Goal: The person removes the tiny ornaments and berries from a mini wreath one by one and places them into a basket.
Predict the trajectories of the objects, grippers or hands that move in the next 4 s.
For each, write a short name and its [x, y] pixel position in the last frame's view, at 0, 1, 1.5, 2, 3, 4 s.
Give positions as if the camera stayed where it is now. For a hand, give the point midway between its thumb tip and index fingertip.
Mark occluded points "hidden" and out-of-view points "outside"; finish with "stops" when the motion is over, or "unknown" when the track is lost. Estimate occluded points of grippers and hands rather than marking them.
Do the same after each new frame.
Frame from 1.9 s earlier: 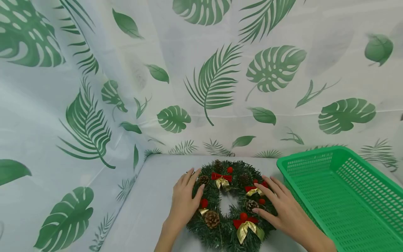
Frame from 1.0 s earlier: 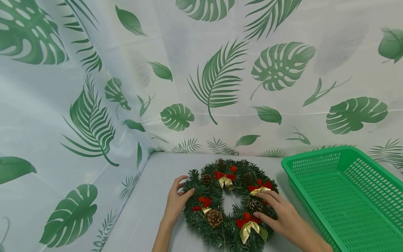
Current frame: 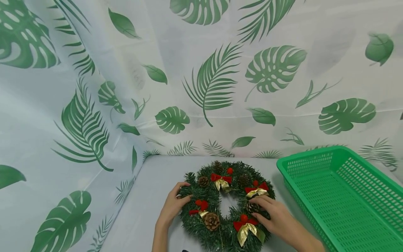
white-tipped pine cone: [253, 207] [266, 202] [278, 199] [288, 188] [301, 176] [298, 178]
right hand: [257, 208] [271, 204] [285, 200] [294, 190] [305, 175] [299, 180]

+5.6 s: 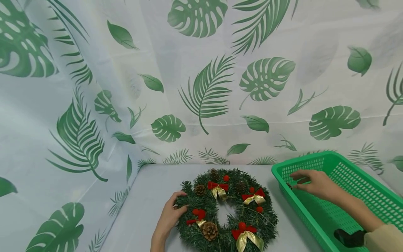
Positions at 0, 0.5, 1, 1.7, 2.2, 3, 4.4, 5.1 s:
small brown pine cone: [241, 187] [241, 187] [241, 187] [241, 187] [241, 187] [241, 186] [246, 182] [250, 180]
right hand: [298, 182] [293, 180] [279, 180] [262, 182] [255, 185] [246, 185] [244, 186] [247, 183]

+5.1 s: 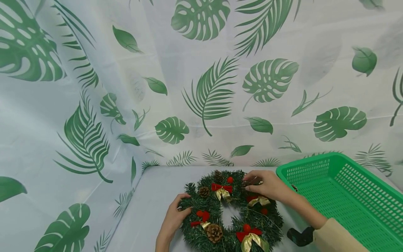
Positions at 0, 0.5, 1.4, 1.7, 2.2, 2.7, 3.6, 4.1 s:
small brown pine cone: [254, 182] [260, 179] [286, 175] [294, 174] [300, 180] [299, 183] [300, 187] [301, 188]
right hand: [251, 185] [258, 181] [291, 169] [298, 170] [304, 173] [304, 176] [303, 181] [305, 182]

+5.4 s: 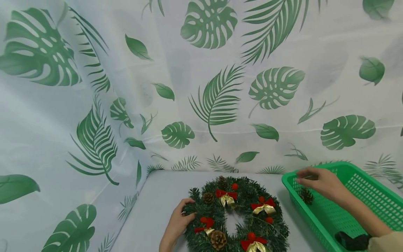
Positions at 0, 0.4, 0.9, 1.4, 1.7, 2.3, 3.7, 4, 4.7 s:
right hand: [302, 178] [293, 176] [282, 178] [271, 180] [266, 180] [255, 179] [233, 178] [230, 179] [226, 180]

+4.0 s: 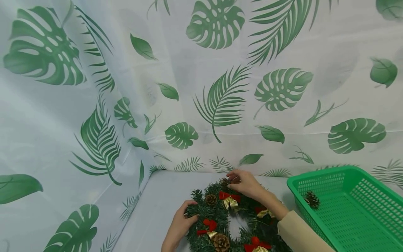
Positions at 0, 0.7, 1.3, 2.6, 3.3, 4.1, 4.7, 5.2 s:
small brown pine cone: [226, 184] [227, 183] [230, 179] [237, 176] [249, 176] [265, 179] [280, 182] [291, 182]
right hand: [234, 181] [229, 182] [230, 179] [237, 176] [250, 174] [268, 176] [282, 177] [293, 177]

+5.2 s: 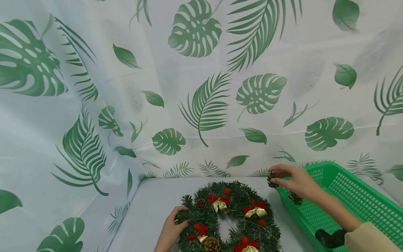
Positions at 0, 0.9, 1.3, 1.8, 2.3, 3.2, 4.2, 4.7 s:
small brown pine cone: [274, 180] [292, 182] [300, 185] [306, 188] [309, 189] [307, 193] stops
right hand: [276, 175] [294, 177] [302, 181] [307, 183] [310, 184] [311, 189] stops

